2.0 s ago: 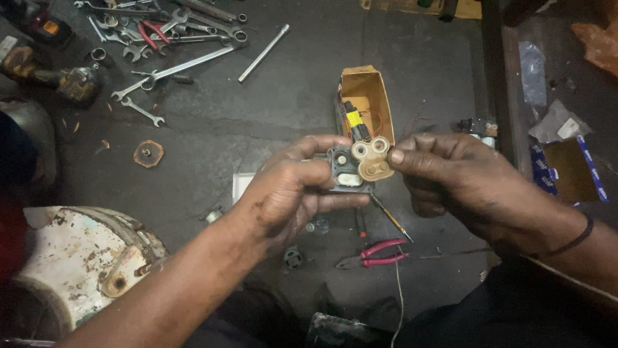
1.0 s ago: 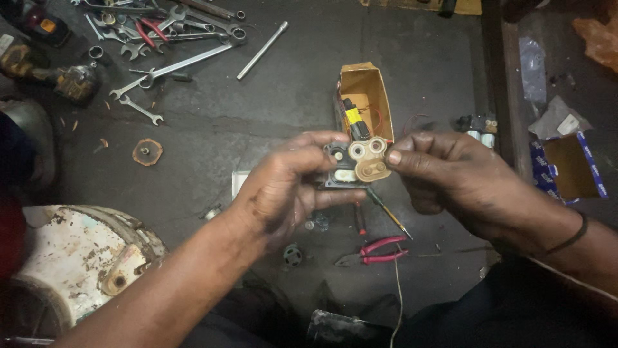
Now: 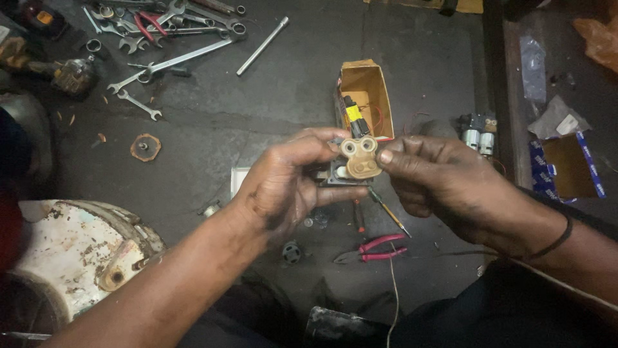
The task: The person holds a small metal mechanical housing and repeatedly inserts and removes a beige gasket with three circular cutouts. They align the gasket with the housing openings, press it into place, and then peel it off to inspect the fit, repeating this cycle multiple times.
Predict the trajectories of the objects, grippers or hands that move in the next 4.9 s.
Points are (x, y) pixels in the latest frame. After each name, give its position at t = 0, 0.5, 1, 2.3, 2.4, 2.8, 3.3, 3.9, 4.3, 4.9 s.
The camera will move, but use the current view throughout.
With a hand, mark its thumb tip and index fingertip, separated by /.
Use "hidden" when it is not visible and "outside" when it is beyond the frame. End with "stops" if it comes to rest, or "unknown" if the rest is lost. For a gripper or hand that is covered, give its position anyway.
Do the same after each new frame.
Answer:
beige three-lobed gasket: (360, 158) (365, 156) (368, 157) (368, 162) (370, 161) (373, 158) (375, 157) (377, 139) (358, 150) (343, 138)
small dark mechanical housing: (344, 165) (346, 164) (348, 164) (349, 167) (349, 167) (350, 166) (351, 166) (353, 179) (362, 198) (351, 186)
left hand: (330, 147)/(353, 141) (330, 145)/(356, 138) (338, 147)/(353, 138) (339, 158)/(359, 138) (341, 158)/(359, 138) (342, 157)/(357, 137) (340, 153)/(359, 138) (340, 128)/(360, 142) (352, 149)/(364, 159) (336, 143)/(356, 155)
right hand: (388, 156)/(378, 173) (391, 154)/(384, 170) (394, 155)/(390, 173) (394, 162)/(389, 174) (394, 161)/(388, 172) (398, 157)/(391, 170) (400, 157)/(395, 171) (402, 146)/(396, 158) (385, 157)/(385, 159) (373, 177)/(373, 169)

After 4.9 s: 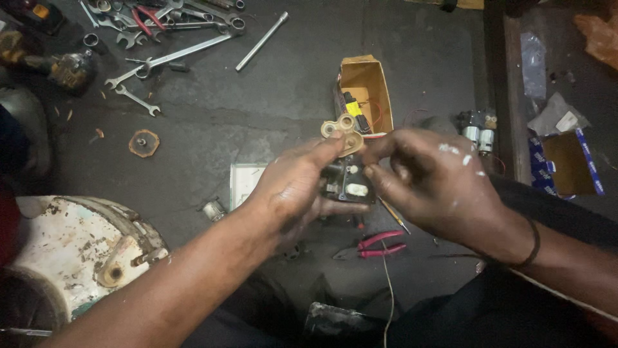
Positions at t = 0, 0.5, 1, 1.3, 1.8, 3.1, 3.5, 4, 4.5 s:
beige three-lobed gasket: (343, 133) (310, 112) (341, 117) (367, 147) (255, 67) (329, 122) (331, 126) (343, 141) (348, 150)
small dark mechanical housing: (351, 182) (326, 155) (316, 112) (339, 121) (284, 114) (334, 171) (333, 176) (333, 194) (340, 217)
tiny white valve plug: hidden (368, 166) hidden hidden hidden hidden (377, 135) (375, 134) hidden
tiny white valve plug: (353, 169) (324, 144) hidden hidden hidden hidden hidden hidden hidden
left hand: (336, 138)/(356, 151) (309, 114)/(332, 128) (338, 138)/(340, 130) (361, 158)/(365, 129) (252, 72)/(278, 82) (323, 127)/(334, 140) (315, 123)/(336, 140) (324, 136)/(349, 153) (330, 155)/(338, 178)
right hand: (372, 172)/(372, 165) (371, 133)/(357, 155) (338, 117)/(308, 117) (358, 106)/(318, 98) (339, 140)/(319, 134) (396, 138)/(386, 130) (389, 136)/(376, 133) (386, 139)/(373, 137) (371, 148)/(360, 151)

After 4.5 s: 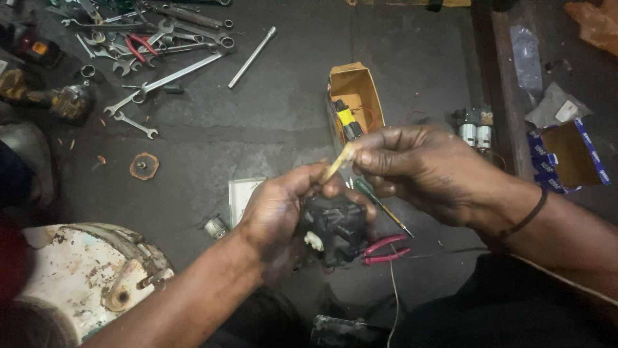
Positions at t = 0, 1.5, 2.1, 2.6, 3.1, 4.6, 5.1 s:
beige three-lobed gasket: (338, 162) (335, 158) (338, 164) (336, 168) (335, 177) (360, 181) (359, 183)
small dark mechanical housing: (334, 230) (335, 227) (335, 229) (334, 238) (335, 246) (343, 223) (339, 226)
left hand: (321, 169)/(329, 192) (320, 161)/(329, 189) (328, 162)/(332, 191) (325, 172)/(329, 200) (329, 177)/(329, 208) (344, 169)/(355, 187) (345, 169)/(356, 190)
right hand: (361, 158)/(351, 161) (353, 163)/(350, 176) (358, 162)/(353, 165) (358, 167)/(349, 164) (357, 179)/(345, 174) (370, 166)/(359, 171) (372, 168)/(361, 171)

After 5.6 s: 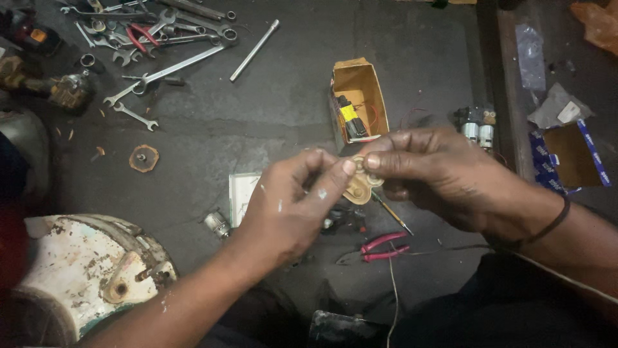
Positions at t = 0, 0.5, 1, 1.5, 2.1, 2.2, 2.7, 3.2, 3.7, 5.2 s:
beige three-lobed gasket: (359, 182) (358, 187) (357, 187) (354, 183) (354, 188) (352, 187) (352, 185) (349, 190) (352, 185) (204, 189)
small dark mechanical housing: (342, 218) (343, 219) (336, 212) (329, 200) (326, 199) (323, 197) (323, 197) (318, 197) (323, 200) (209, 245)
left hand: (349, 165)/(354, 182) (349, 175)/(348, 181) (343, 186)/(344, 187) (344, 180)/(342, 177) (352, 195)/(342, 192) (351, 191)/(339, 189) (345, 195)/(333, 190) (339, 189)/(338, 188) (347, 203)/(344, 192) (181, 201)/(196, 202)
right hand: (372, 163)/(369, 173) (364, 169)/(359, 178) (371, 170)/(360, 174) (366, 175)/(365, 168) (365, 186)/(372, 179) (360, 186)/(370, 178) (362, 183)/(369, 176) (354, 189)/(362, 179) (359, 192)/(369, 179) (280, 148)/(283, 141)

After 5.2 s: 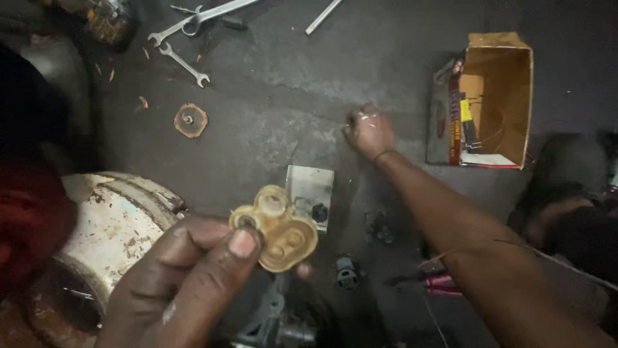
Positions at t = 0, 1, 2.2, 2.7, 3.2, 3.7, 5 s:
beige three-lobed gasket: (275, 229) (450, 158) (497, 228) (489, 284) (479, 264) (495, 269) (491, 236)
small dark mechanical housing: (278, 321) (398, 236) (482, 315) outside outside outside (465, 312)
tiny white valve plug: hidden hidden (536, 232) (548, 286) (562, 290) (550, 273) hidden
left hand: (245, 245)/(263, 245) (416, 167)/(420, 163) (470, 222)/(524, 250) (473, 274)/(521, 321) (468, 251)/(539, 293) (491, 260)/(528, 306) (481, 224)/(488, 240)
right hand: (343, 126)/(348, 118) (511, 226)/(491, 212) (574, 247)/(535, 216) (582, 312)/(556, 280) (589, 314)/(564, 290) (577, 302)/(577, 288) (572, 267)/(524, 229)

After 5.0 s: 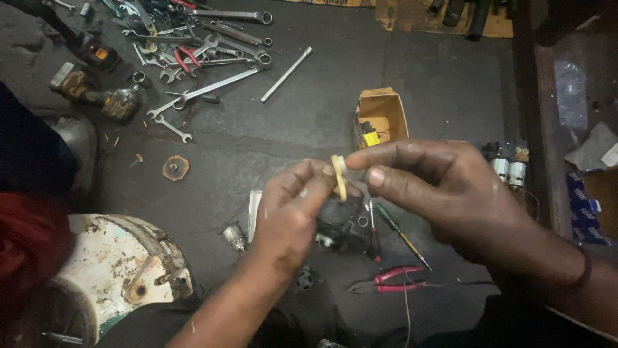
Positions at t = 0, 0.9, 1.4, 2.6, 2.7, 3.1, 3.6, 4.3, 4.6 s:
beige three-lobed gasket: (340, 177) (362, 188) (364, 193) (374, 195) (373, 195) (367, 195) (358, 190) stops
small dark mechanical housing: (338, 230) (347, 229) (337, 240) (340, 198) (341, 196) (342, 195) (338, 192) stops
left hand: (329, 168)/(347, 186) (343, 176)/(346, 172) (344, 185)/(351, 183) (316, 180)/(325, 163) (319, 180)/(326, 160) (327, 176)/(328, 157) (340, 195)/(334, 163) (360, 210)/(343, 163) (361, 209)/(342, 161)
right hand: (374, 181)/(360, 172) (368, 178)/(358, 180) (368, 186)/(361, 191) (378, 186)/(375, 191) (375, 187)/(372, 192) (369, 191)/(364, 190) (360, 189)/(357, 185) stops

